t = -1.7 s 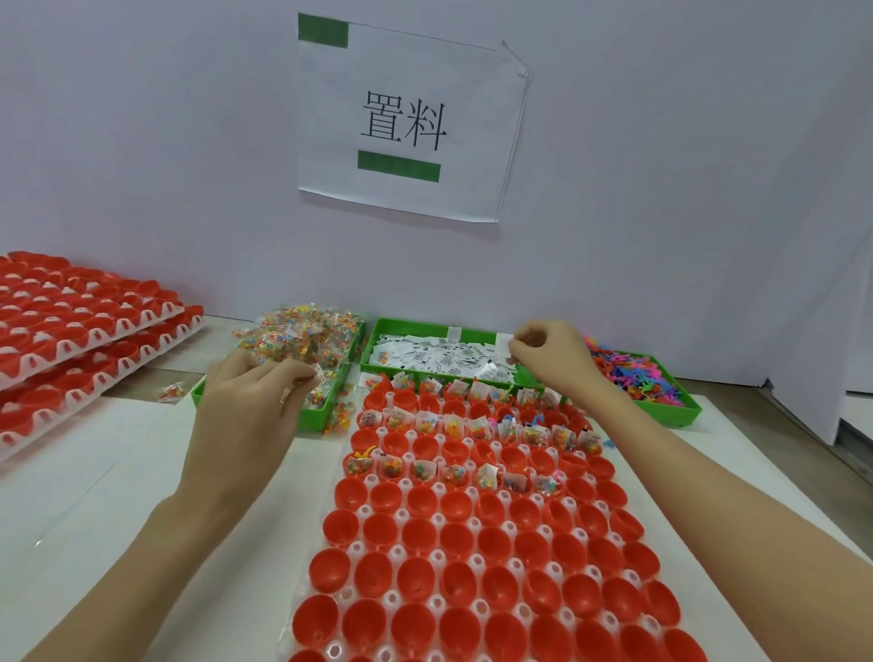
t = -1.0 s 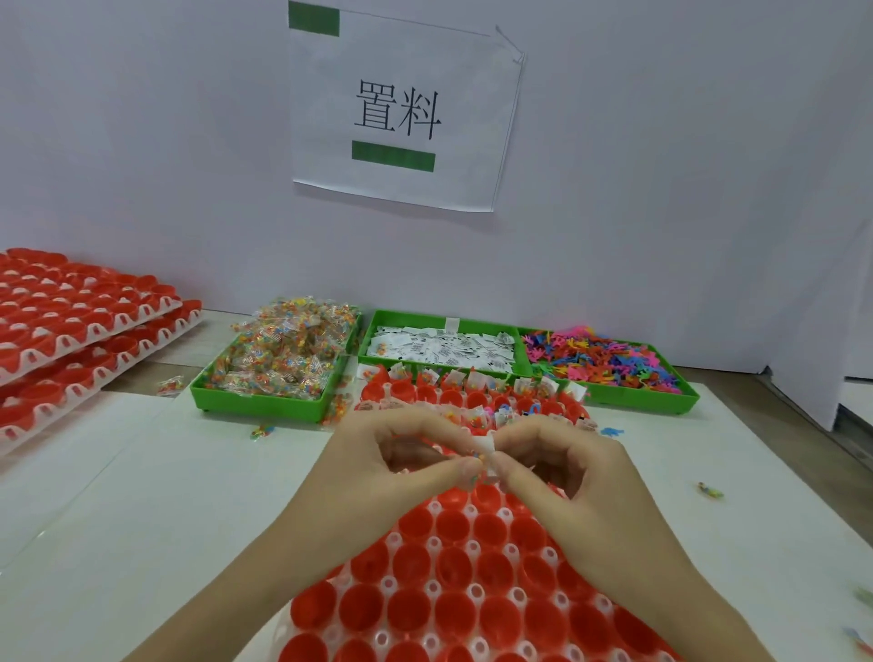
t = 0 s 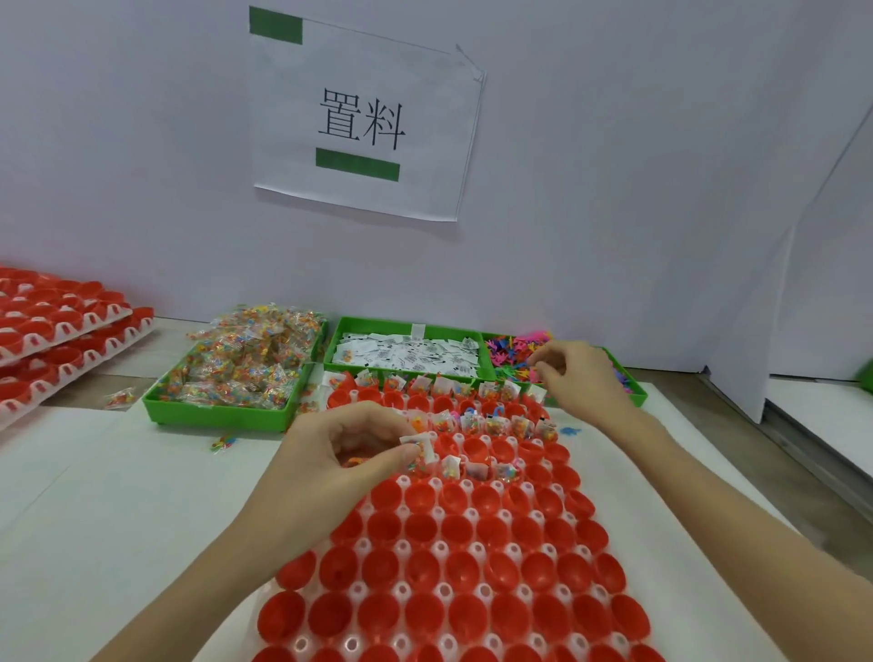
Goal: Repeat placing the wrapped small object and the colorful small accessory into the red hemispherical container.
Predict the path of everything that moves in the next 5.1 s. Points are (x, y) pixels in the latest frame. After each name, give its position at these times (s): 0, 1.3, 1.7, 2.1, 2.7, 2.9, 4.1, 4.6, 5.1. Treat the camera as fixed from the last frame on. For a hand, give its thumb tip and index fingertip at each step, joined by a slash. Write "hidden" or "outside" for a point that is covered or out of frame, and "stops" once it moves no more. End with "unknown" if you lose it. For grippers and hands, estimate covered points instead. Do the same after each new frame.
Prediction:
clear packet of colorful pieces: (419, 457) (426, 466) (450, 472) (491, 470) (541, 461) (541, 463) hidden (538, 473) (538, 473)
small white paper slip: (420, 445) (431, 453) (456, 468) (494, 465) (544, 455) (544, 457) hidden (543, 468) (543, 468)
small blue plastic toy: hidden (496, 380) (468, 465) (503, 464) hidden hidden hidden hidden hidden
left hand: (419, 452)/(416, 442) (435, 462)/(427, 446) (457, 477)/(451, 465) (505, 480)/(499, 467) (543, 455)/(539, 450) (540, 458)/(539, 455) (538, 448)/(541, 447) (469, 403)/(475, 398) (242, 395)/(240, 393)
right hand: (539, 363)/(526, 363) (505, 374)/(497, 373) (475, 469)/(467, 475) (504, 474)/(501, 472) (548, 463)/(549, 456) (545, 466)/(547, 459) (547, 471)/(553, 468) (574, 415)/(570, 451) (571, 410)/(565, 450)

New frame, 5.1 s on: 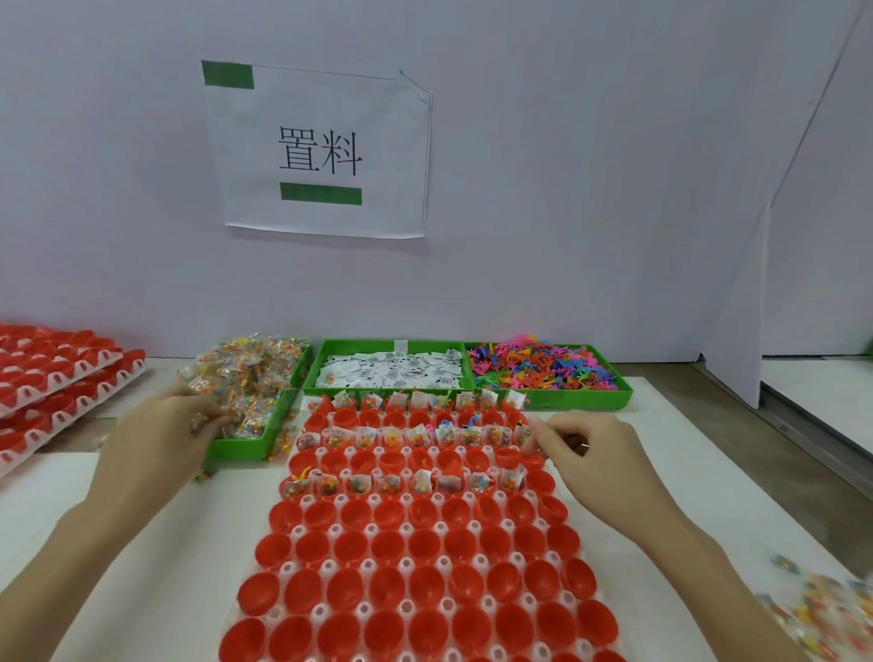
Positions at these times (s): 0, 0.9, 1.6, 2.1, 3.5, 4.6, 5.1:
clear packet of colorful pieces: hidden (325, 442) (329, 445) (327, 441) (398, 509) (375, 491) (377, 491)
small white paper slip: hidden hidden hidden (435, 348) (408, 499) (379, 482) (381, 483)
left hand: (220, 427)/(218, 426) (311, 446)/(320, 440) (317, 452)/(318, 448) (320, 453)/(321, 449) (385, 524)/(387, 503) (365, 504)/(362, 489) (365, 503)/(361, 489)
right hand: (531, 415)/(528, 456) (511, 397)/(508, 416) (443, 380)/(450, 374) (437, 346)/(448, 347) (408, 515)/(398, 494) (558, 379)/(541, 370) (548, 385)/(559, 375)

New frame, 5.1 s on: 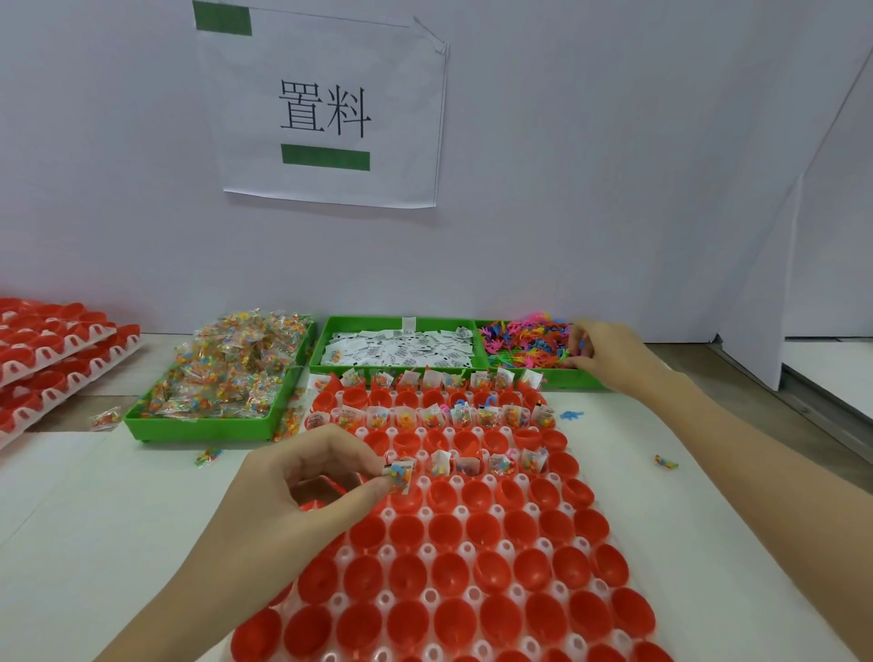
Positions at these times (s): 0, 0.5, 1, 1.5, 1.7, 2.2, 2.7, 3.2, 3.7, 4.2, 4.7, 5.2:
clear packet of colorful pieces: (400, 475) (404, 484) (400, 480) (395, 477) (401, 481) (470, 461) (559, 419) (582, 412) (576, 440) (568, 453) (570, 458) (572, 463)
small white paper slip: (404, 465) (408, 474) (404, 471) (400, 466) (405, 470) (469, 452) (558, 409) (582, 404) hidden hidden hidden hidden
small pink plastic toy: hidden hidden (586, 344) (544, 370) (503, 438) (508, 433) hidden hidden hidden hidden hidden hidden
left hand: (387, 488)/(382, 472) (391, 494)/(388, 479) (389, 490)/(384, 474) (389, 486)/(381, 470) (393, 488)/(387, 469) (453, 468)/(448, 456) (550, 420)/(544, 415) (571, 418)/(564, 412) (572, 446)/(567, 430) (568, 442)/(565, 441) (574, 443)/(574, 440) (566, 443)/(573, 445)
right hand: (564, 365)/(577, 354) (579, 362)/(586, 359) (591, 343)/(600, 341) (544, 379)/(545, 367) (512, 448)/(505, 429) (521, 443)/(521, 433) (560, 426)/(552, 412) (580, 424)/(573, 412) (575, 444)/(566, 445) (563, 462)/(575, 454) (575, 460)/(573, 457) (575, 468)/(581, 466)

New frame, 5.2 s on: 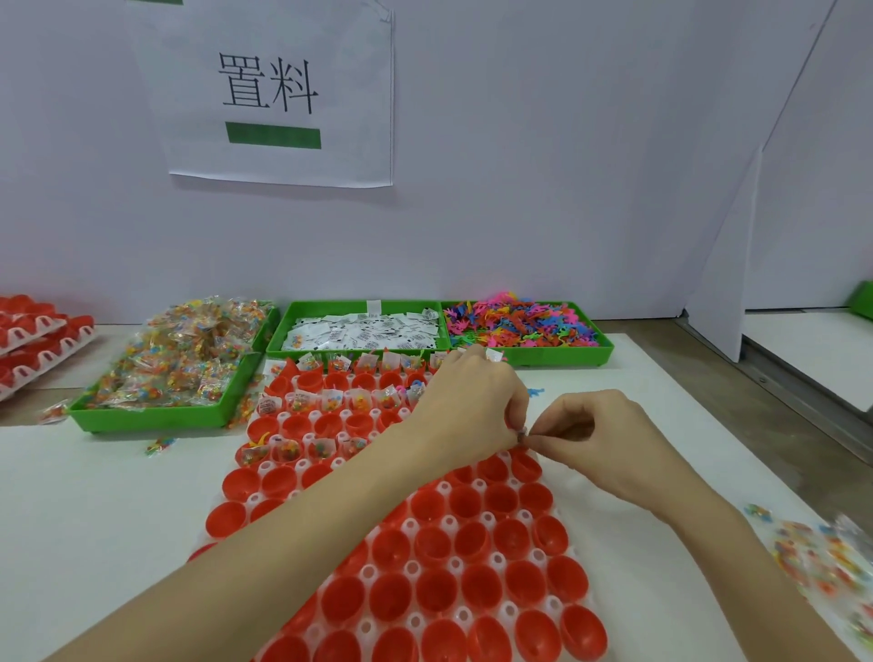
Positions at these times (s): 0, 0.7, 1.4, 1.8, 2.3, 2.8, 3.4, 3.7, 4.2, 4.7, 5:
clear packet of colorful pieces: hidden hidden hidden hidden hidden hidden hidden hidden hidden (194, 356) (249, 401)
left hand: (517, 419)/(524, 421) (512, 414)/(520, 418) (517, 417)/(522, 416) (382, 346)/(389, 350) (159, 412)/(160, 405) (160, 409)/(157, 404) (157, 399)/(157, 400) (152, 399)/(157, 395) (155, 406)/(158, 391) (181, 371)/(180, 353) (231, 398)/(243, 390)
right hand: (524, 443)/(530, 441) (516, 440)/(519, 447) (521, 441)/(525, 442) (531, 402)/(532, 433) (519, 438)/(512, 430) (505, 441)/(511, 433) (522, 407)/(502, 406) (514, 427)/(474, 426) (525, 416)/(483, 413) (547, 379)/(514, 373) (477, 329)/(459, 325)

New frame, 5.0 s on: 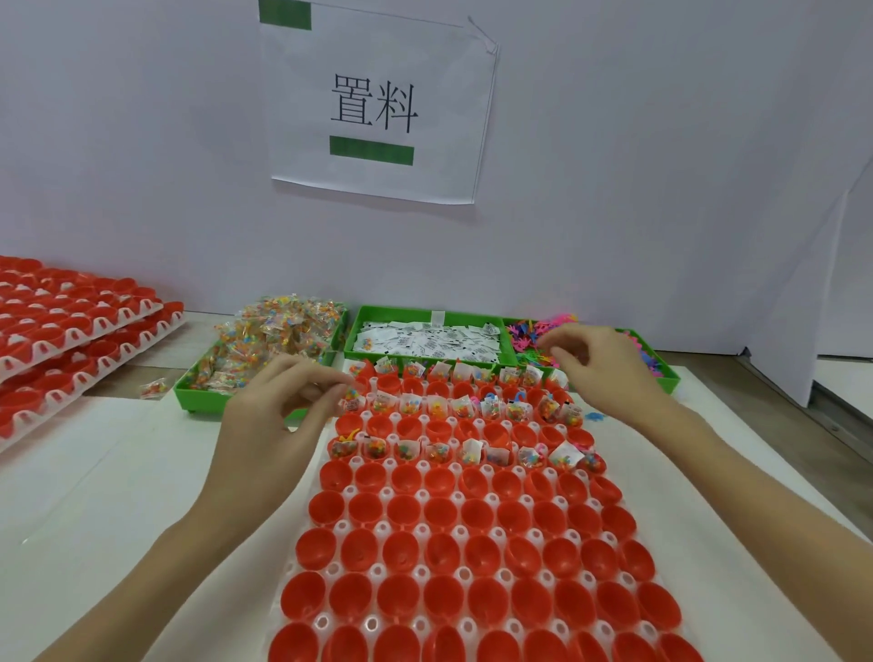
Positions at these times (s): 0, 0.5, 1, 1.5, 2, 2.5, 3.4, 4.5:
clear packet of colorful pieces: (351, 397) (362, 401) (361, 402) (374, 400) (425, 421) (441, 460) (406, 439) (405, 438)
small white paper slip: hidden hidden hidden (486, 327) (447, 434) (440, 452) (404, 427) (400, 428)
left hand: (334, 392)/(347, 386) (351, 400)/(362, 397) (347, 404)/(359, 400) (356, 405)/(361, 394) (412, 437)/(408, 434) (440, 471)/(435, 436) (408, 444)/(400, 435) (403, 444)/(395, 436)
right hand: (554, 349)/(536, 343) (465, 357)/(473, 352) (471, 344)/(478, 345) (491, 318)/(487, 333) (459, 431)/(448, 428) (453, 455)/(436, 450) (599, 345)/(588, 346) (620, 340)/(622, 344)

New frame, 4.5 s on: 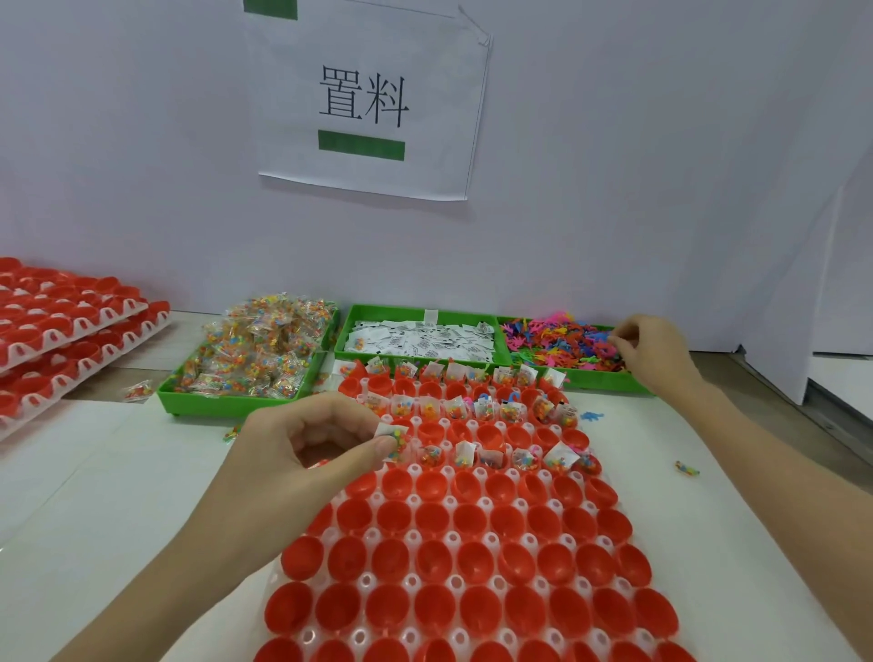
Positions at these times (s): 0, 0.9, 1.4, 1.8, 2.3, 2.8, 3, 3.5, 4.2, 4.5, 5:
clear packet of colorful pieces: (394, 444) (352, 424) (328, 395) (348, 388) (316, 500) (315, 512) stops
small white paper slip: (389, 433) (345, 414) (322, 380) (347, 381) (318, 485) (315, 506) stops
small blue plastic toy: hidden (360, 396) hidden hidden hidden hidden hidden (317, 494) stops
left hand: (392, 450)/(384, 441) (341, 432)/(341, 421) (320, 403)/(314, 386) (345, 409)/(331, 388) (314, 500)/(309, 488) (305, 522)/(305, 511) (310, 515)/(312, 510) (314, 516)/(302, 503) (268, 409)/(272, 376) (278, 413)/(293, 395) (268, 399)/(277, 392)
right hand: (615, 339)/(617, 343) (370, 413)/(360, 396) (341, 387)/(333, 384) (349, 384)/(351, 382) (315, 492)/(327, 488) (313, 510)/(320, 503) (312, 506)/(316, 507) (310, 499)/(319, 491) (612, 403)/(587, 402) (599, 408)/(569, 410) (588, 413)/(559, 419)

